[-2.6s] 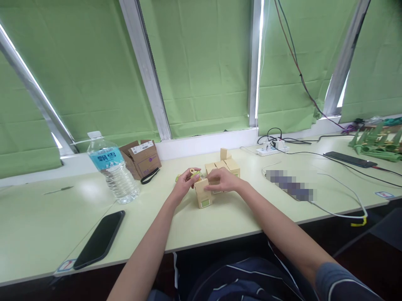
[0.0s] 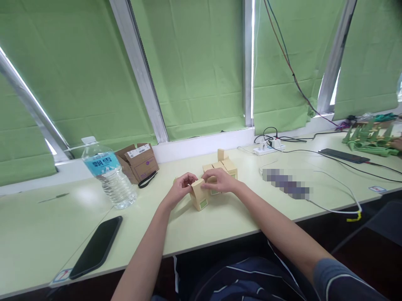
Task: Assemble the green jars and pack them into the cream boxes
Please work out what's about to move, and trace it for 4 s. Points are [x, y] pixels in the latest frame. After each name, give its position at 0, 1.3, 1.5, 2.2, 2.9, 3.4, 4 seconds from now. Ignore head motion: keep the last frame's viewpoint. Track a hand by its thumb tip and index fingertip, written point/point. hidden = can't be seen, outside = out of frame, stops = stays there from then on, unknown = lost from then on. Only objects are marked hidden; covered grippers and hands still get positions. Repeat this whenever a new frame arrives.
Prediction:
left hand: [197, 186]/[198, 182] [197, 190]/[199, 187] [199, 187]/[200, 185] [197, 178]/[200, 181] [198, 182]/[200, 182] stops
right hand: [202, 187]/[202, 185] [201, 186]/[199, 177] [200, 186]/[198, 180] [200, 185]/[197, 182] [199, 187]/[197, 185] [199, 188]/[196, 184] [199, 187]/[200, 189]

